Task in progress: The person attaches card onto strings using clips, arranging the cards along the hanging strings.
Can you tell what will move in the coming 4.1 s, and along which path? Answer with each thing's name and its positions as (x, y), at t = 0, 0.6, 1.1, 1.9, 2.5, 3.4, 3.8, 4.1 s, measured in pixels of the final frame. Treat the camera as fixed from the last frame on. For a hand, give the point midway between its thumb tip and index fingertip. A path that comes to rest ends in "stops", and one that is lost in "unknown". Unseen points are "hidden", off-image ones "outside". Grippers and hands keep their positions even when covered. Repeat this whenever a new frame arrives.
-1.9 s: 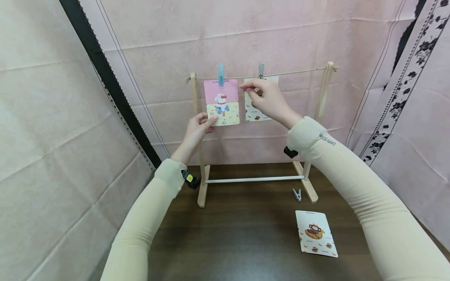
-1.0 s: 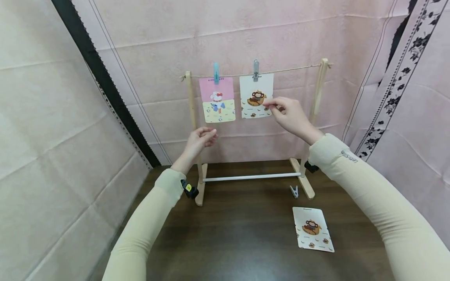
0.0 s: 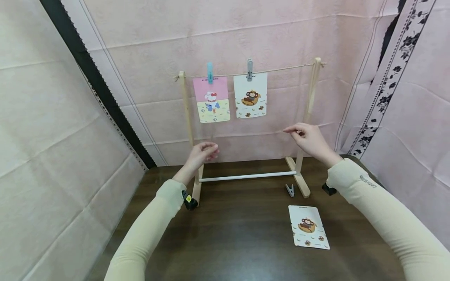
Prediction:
left hand: (216, 145) (228, 151) (240, 156) (257, 166) (263, 180) (273, 190) (282, 194) (287, 198)
right hand: (287, 131) (293, 142) (303, 148) (318, 161) (324, 171) (327, 179) stops

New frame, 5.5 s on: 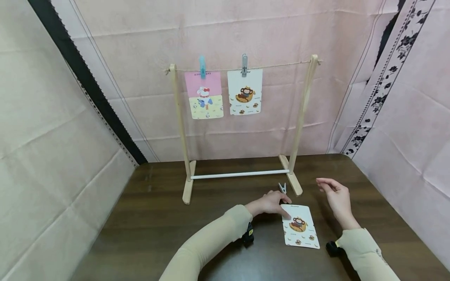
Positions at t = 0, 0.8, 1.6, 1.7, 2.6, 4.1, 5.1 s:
white monkey picture card: (300, 226) (295, 226) (277, 218) (275, 217) (257, 213) stops
left hand: (290, 211) (285, 212) (268, 206) (266, 205) (248, 202) stops
right hand: (317, 180) (315, 181) (304, 181) (302, 181) (292, 180) (284, 184) (275, 188)

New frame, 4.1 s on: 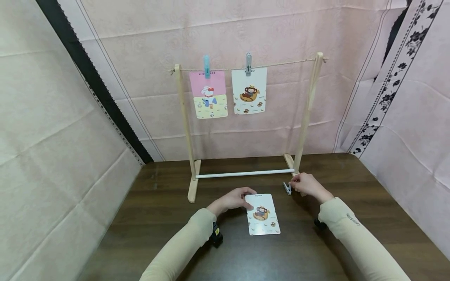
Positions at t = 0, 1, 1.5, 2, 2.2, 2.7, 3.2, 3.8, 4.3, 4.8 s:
gray clothespin: (288, 188) (283, 187) (282, 186) (285, 186) (288, 187) (298, 186) (302, 187) stops
right hand: (289, 184) (280, 188) (280, 188) (281, 186) (284, 184) (292, 179) (298, 182) stops

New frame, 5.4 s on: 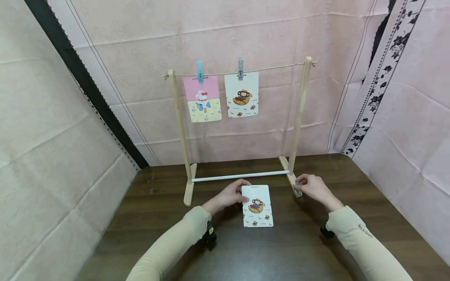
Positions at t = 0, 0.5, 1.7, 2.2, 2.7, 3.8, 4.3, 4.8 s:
white monkey picture card: (257, 206) (254, 201) (250, 180) (252, 170) (255, 150) (248, 105) (259, 99) (275, 93)
left hand: (249, 192) (247, 186) (244, 166) (245, 156) (245, 141) (236, 96) (246, 89) (262, 81)

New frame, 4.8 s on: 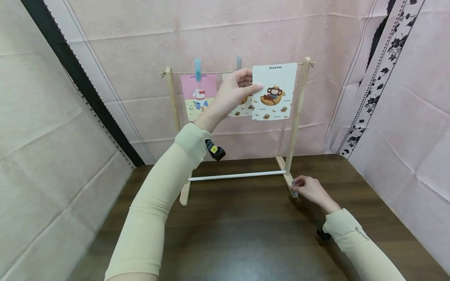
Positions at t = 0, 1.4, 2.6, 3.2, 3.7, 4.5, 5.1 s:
gray clothespin: (294, 190) (297, 190) (303, 184) (308, 172) (317, 144) (321, 104) (329, 68)
left hand: (261, 81) (271, 89) (270, 83) stops
right hand: (291, 186) (293, 186) (301, 179) (306, 169) (314, 141) (319, 100) (328, 61)

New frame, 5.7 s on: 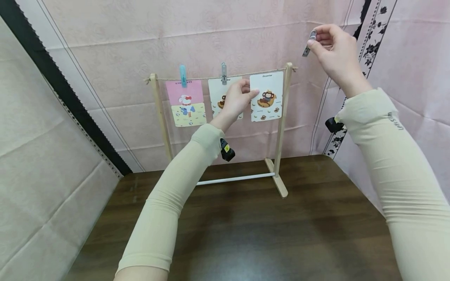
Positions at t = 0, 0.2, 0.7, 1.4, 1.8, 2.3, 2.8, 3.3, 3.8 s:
gray clothespin: (309, 44) (306, 43) (296, 38) (277, 51) (273, 58) (270, 64) (271, 66) stops
right hand: (308, 38) (304, 38) (296, 30) (276, 45) (272, 52) (269, 57) (268, 60) stops

